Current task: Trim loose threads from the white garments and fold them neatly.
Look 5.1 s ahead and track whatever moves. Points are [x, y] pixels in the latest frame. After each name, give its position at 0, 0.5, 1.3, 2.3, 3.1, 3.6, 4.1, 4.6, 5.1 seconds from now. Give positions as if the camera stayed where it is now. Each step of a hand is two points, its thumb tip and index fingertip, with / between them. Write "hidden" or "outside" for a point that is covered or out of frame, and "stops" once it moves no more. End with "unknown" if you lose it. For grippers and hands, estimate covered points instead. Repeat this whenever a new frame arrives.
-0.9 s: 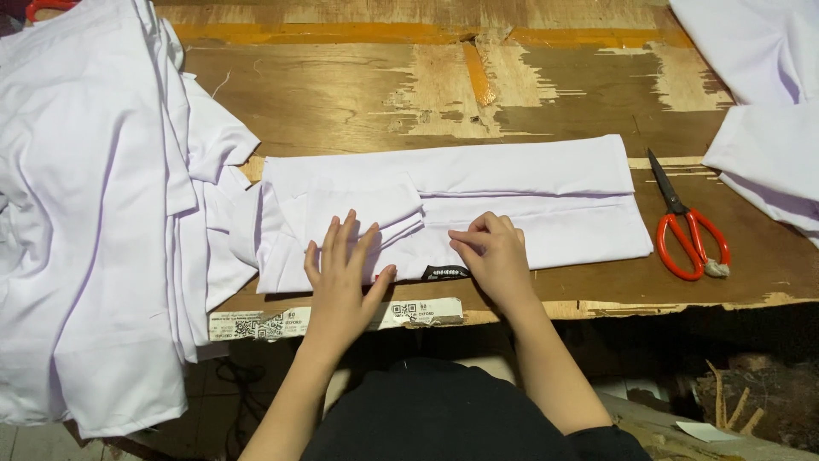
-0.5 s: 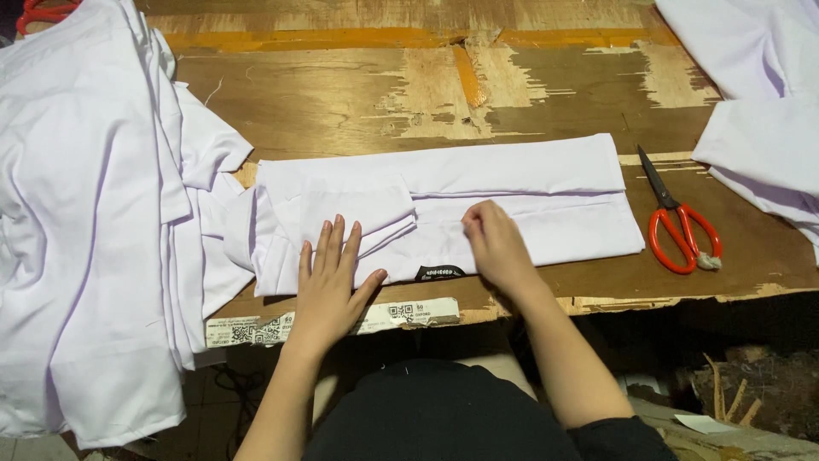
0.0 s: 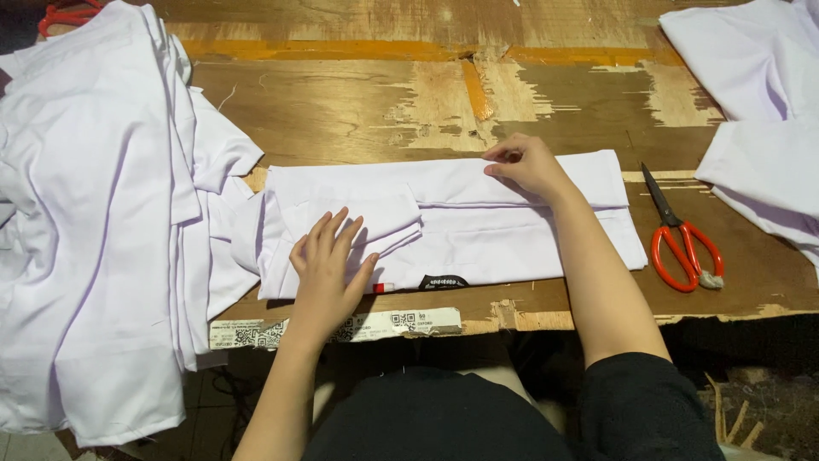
white shirt with black and red patches: [442, 224] [442, 224] [442, 224] [442, 224] [447, 217] [437, 218] [414, 216] [416, 215] [436, 227]
left hand: [376, 258]/[363, 223] [388, 260]/[369, 225] [390, 209]/[380, 179] [327, 203]/[306, 173] [568, 230]/[551, 186] [565, 202]/[575, 184] [532, 151]/[511, 147] [576, 102]/[559, 127] [551, 181]/[578, 168]
right hand: [487, 173]/[485, 154] [513, 135]/[527, 140] [387, 213]/[387, 179] [541, 211]/[557, 184] [596, 194]/[630, 204] [585, 182]/[605, 158] [499, 203]/[511, 171] [569, 243]/[621, 187] [668, 150]/[617, 170]

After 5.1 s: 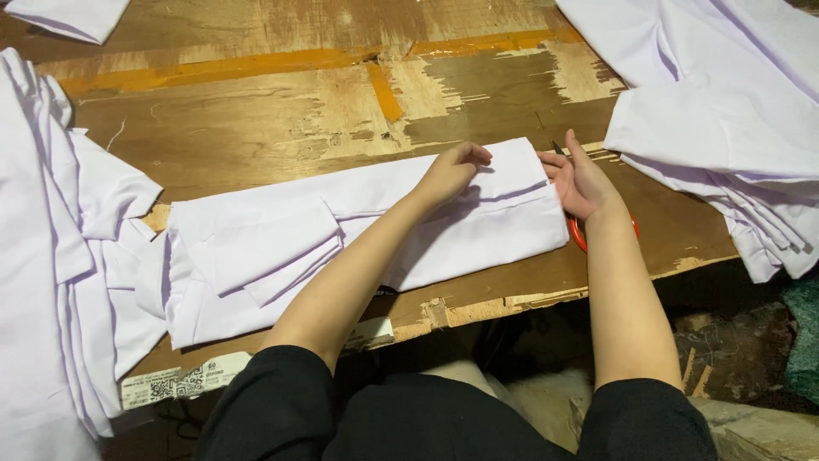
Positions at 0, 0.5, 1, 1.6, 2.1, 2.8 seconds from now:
white shirt with black and red patches: [362, 239] [362, 243] [361, 240] [332, 241] [322, 238] [324, 249]
left hand: [469, 175]/[493, 159] [508, 213]/[501, 180] [500, 210]/[479, 176] [447, 198]/[462, 173] [485, 147]/[447, 145] [473, 157]/[462, 161]
right hand: [569, 130]/[532, 155] [509, 168]/[534, 156] [510, 171]/[514, 161] [447, 171]/[453, 148] [425, 205]/[439, 187] [505, 263]/[498, 272]

